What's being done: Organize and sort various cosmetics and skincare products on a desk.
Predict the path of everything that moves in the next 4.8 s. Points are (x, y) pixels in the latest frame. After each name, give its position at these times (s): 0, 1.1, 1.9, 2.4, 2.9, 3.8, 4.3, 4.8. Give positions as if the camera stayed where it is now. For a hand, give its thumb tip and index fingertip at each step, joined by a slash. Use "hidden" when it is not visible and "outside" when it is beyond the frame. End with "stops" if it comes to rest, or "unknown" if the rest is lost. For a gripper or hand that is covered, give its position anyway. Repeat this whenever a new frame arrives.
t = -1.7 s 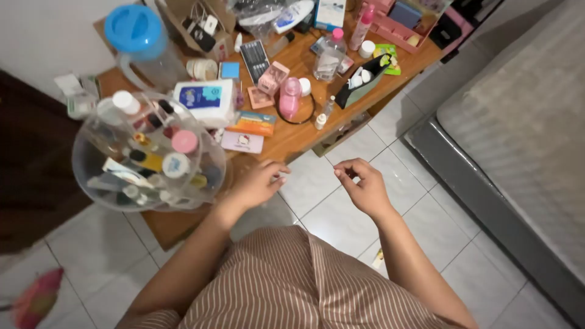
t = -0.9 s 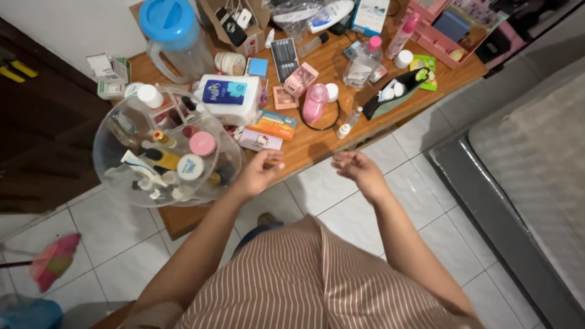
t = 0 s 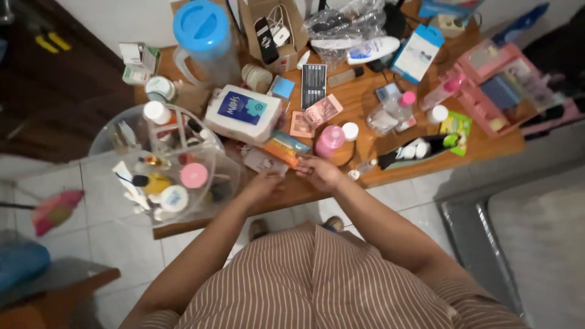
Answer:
orange and blue makeup palette: (286, 149) (269, 144) (274, 163) (282, 149) (430, 168) (526, 143) (545, 100) (571, 83)
small square peach eyeshadow palette: (303, 124) (304, 125) (298, 136) (344, 117) (482, 172) (528, 174) (528, 142) (567, 106)
left hand: (283, 176)/(281, 172) (273, 157)/(263, 143) (277, 172)/(272, 158) (286, 158)/(278, 147) (422, 175)/(415, 156) (513, 151)/(505, 136) (530, 108)/(524, 82) (553, 97)/(545, 77)
right hand: (302, 159)/(296, 156) (289, 157)/(290, 140) (293, 151)/(296, 131) (338, 147)/(364, 110) (512, 204)/(541, 181) outside outside outside

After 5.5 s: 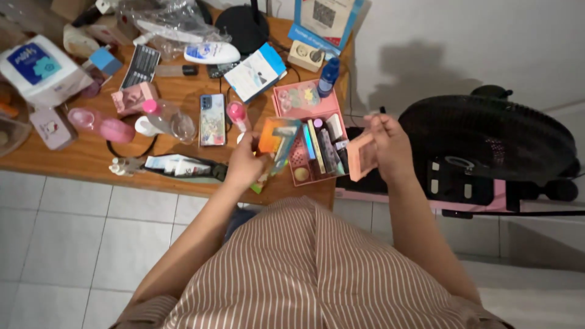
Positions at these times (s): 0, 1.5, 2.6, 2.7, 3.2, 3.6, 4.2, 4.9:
orange and blue makeup palette: (279, 143) (282, 126) (253, 138) (254, 138) (260, 142) (270, 144) (267, 155) (258, 134)
small square peach eyeshadow palette: (362, 156) (349, 146) (297, 140) (297, 139) (310, 124) (368, 121) (345, 139) (270, 147)
left hand: (270, 155)/(262, 139) (292, 145)/(285, 138) (261, 153)/(257, 149) (262, 152)/(259, 149) (266, 157)/(260, 153) (269, 155)/(263, 145) (272, 155)/(265, 145) (274, 167)/(255, 131)
right hand: (376, 119)/(367, 122) (358, 146)/(361, 131) (299, 136)/(296, 128) (296, 140)/(297, 128) (326, 120)/(333, 110) (372, 138)/(372, 117) (348, 152)/(344, 133) (278, 159)/(275, 136)

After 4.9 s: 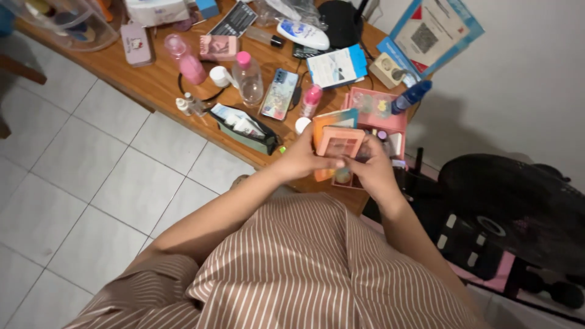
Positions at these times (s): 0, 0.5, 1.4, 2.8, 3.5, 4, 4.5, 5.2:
orange and blue makeup palette: (333, 128) (290, 102) (266, 36) (268, 56) stops
small square peach eyeshadow palette: (341, 144) (285, 82) (255, 43) (243, 64) stops
small white lotion bottle: (245, 125) (245, 125) (245, 125) (245, 125) (245, 125) (245, 125) (245, 125) (229, 131)
left hand: (340, 163)/(335, 124) (264, 114)/(250, 80) (140, 60)/(144, 59) (177, 76)/(181, 77) (198, 132)/(200, 132) (212, 132)/(215, 131) (211, 153)/(216, 148) (171, 143)/(176, 138)
right hand: (341, 158)/(348, 137) (294, 103)/(306, 81) (265, 51)/(277, 45) (335, 127)/(336, 123) (348, 173)/(349, 168) (348, 192)/(348, 183) (325, 198)/(324, 189) (234, 131)/(218, 120)

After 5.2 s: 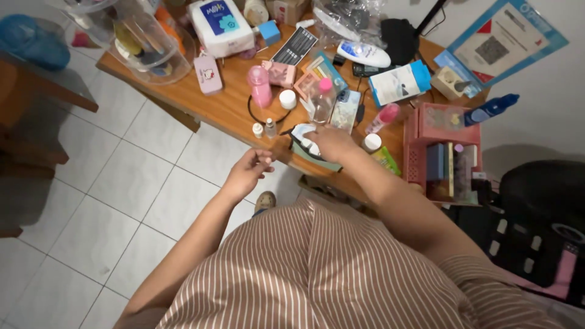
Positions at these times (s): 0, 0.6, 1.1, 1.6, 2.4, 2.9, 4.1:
small white lotion bottle: (312, 144) (348, 131) (453, 160) (448, 155) (442, 153) (448, 154) (444, 148)
small white lotion bottle: (314, 151) (349, 145) (446, 177) (447, 176) (434, 183) (445, 178) (434, 182)
left hand: (268, 160)/(269, 155) (311, 153)/(312, 145) (343, 162)/(343, 155) (341, 169)/(339, 162) (334, 169)/(332, 163) (331, 168)/(330, 162) (323, 171)/(322, 164)
right hand: (322, 145)/(305, 135) (349, 146)/(356, 127) (451, 168)/(467, 154) (449, 159)/(458, 151) (447, 159)/(459, 148) (445, 163)/(470, 143) (425, 201)/(437, 179)

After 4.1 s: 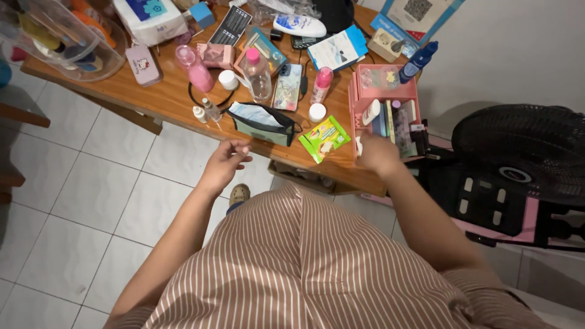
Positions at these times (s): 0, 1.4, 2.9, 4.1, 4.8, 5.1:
small white lotion bottle: (360, 145) (362, 128) stops
small white-lidded cream jar: (228, 80) (228, 80) (228, 80) (216, 69) (206, 55) (201, 48)
small white cream jar: (317, 112) (317, 112) (317, 112) (299, 107) (290, 81) (257, 64)
left hand: (246, 150)/(246, 144) (258, 147)/(259, 142) (216, 119)/(215, 103) (207, 75)/(210, 62) (230, 67)/(237, 62) (204, 55)/(196, 30)
right hand: (355, 164)/(363, 142) (340, 144)/(339, 139) (269, 147)/(271, 138) (291, 112)/(302, 98) (295, 71)/(288, 64) (265, 43)/(247, 44)

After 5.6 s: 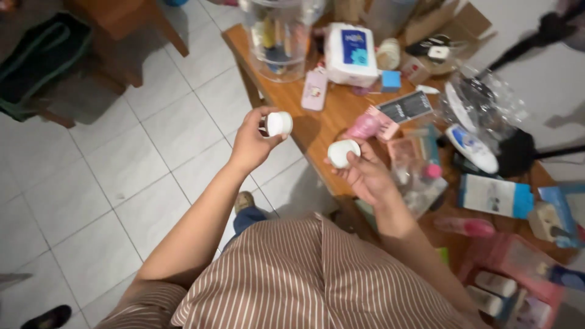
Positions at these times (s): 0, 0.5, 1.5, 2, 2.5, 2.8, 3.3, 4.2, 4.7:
small white-lidded cream jar: (279, 123) (236, 82) (271, 61) (273, 63) (271, 59) (271, 57) (268, 57) (271, 48) hidden
small white cream jar: (344, 154) (291, 89) (288, 60) (291, 65) (290, 64) (286, 50) (280, 47) stops
small yellow cosmetic item: hidden (271, 37) (271, 37) (271, 37) (271, 37) (271, 37) (270, 37) (309, 57) (305, 60)
left hand: (285, 136)/(276, 112) (237, 92)/(230, 68) (272, 69)/(263, 48) (274, 74)/(267, 57) (270, 70)/(266, 51) (268, 67)/(264, 50) (263, 67)/(260, 55) (283, 75)/(292, 61) (276, 77)/(279, 47)
right hand: (351, 155)/(345, 141) (288, 96)/(301, 85) (287, 74)/(300, 68) (289, 79)/(297, 83) (292, 81)/(301, 73) (282, 56)/(293, 46) (280, 36)/(285, 42) (325, 67)/(327, 65) (319, 68)/(322, 64)

